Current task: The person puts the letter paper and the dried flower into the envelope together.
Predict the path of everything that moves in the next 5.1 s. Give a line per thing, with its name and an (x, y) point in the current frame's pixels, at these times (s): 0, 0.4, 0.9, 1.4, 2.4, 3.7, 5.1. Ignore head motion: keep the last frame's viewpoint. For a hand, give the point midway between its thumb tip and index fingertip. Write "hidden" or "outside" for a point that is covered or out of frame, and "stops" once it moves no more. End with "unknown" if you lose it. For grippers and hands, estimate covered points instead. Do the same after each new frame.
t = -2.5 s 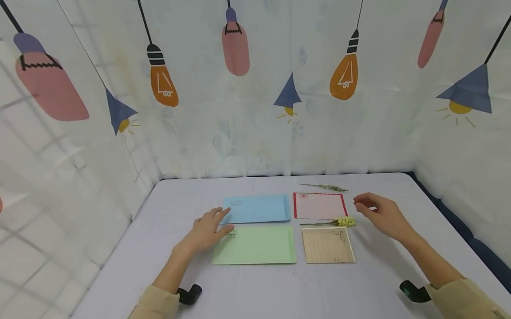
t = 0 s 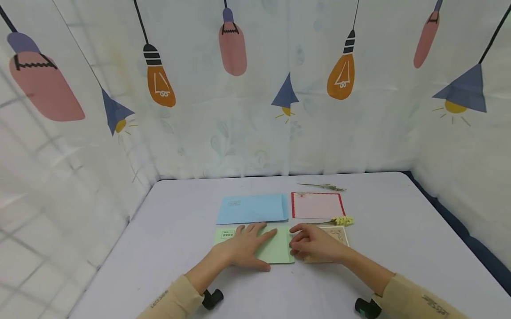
right hand: (283, 242) (281, 242) (279, 243) (279, 245) (277, 244) (325, 232) (336, 241)

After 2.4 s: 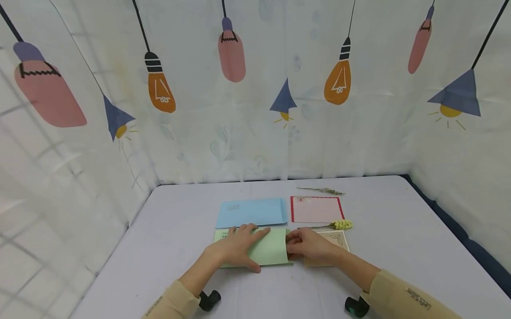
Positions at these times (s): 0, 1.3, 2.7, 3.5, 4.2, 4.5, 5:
beige lined letter paper: (329, 245) (329, 245) (329, 245) (326, 250) (325, 250) (324, 253) (321, 252)
right hand: (276, 248) (324, 236) (335, 245) (333, 244) (333, 241) (331, 242) (327, 238)

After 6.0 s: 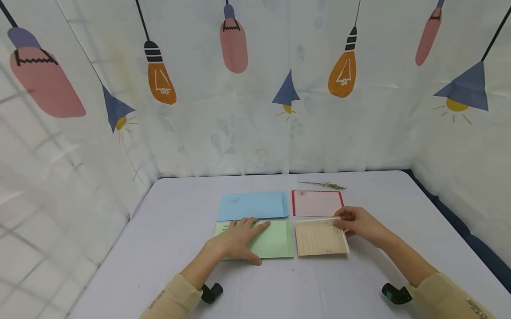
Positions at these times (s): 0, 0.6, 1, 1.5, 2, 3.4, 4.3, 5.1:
beige lined letter paper: (321, 237) (312, 238) (310, 239) (304, 240) (298, 240) (295, 240) stops
right hand: (327, 223) (319, 226) (317, 228) (312, 227) (310, 227) (300, 227) (293, 230) (287, 229)

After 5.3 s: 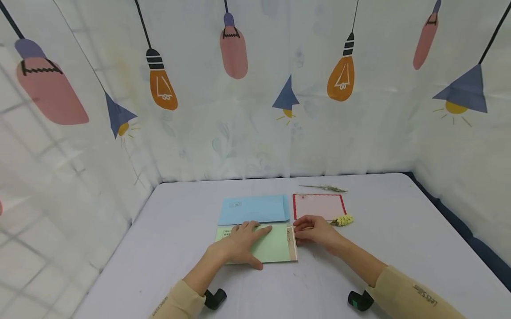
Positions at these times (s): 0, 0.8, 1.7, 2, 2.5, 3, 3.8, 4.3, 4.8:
yellow dried flower: (337, 222) (337, 222) (337, 222) (337, 222) (330, 224) (327, 223) stops
right hand: (287, 233) (283, 236) (312, 230) (325, 227) (338, 219) (341, 218) (340, 224) stops

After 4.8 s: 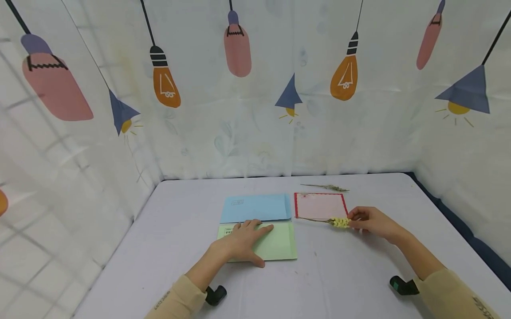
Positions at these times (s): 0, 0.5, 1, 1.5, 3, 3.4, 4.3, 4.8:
yellow dried flower: (331, 222) (330, 228) (326, 231) (319, 232) (306, 235) (302, 238) (297, 240) (295, 239)
right hand: (342, 225) (340, 229) (338, 231) (332, 230) (313, 233) (308, 236) (298, 239) (293, 239)

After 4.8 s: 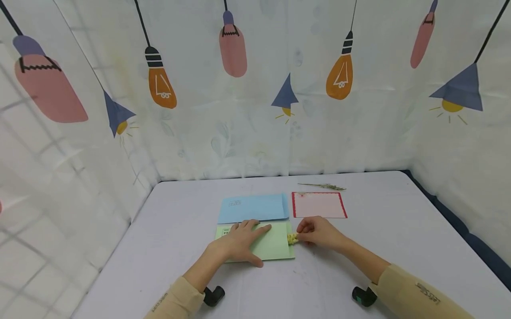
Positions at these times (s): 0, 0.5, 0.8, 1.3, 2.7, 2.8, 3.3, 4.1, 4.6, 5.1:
right hand: (290, 239) (287, 240) (285, 241) (282, 242) (286, 233) (288, 230) (290, 218) (285, 208) (282, 203) (278, 202)

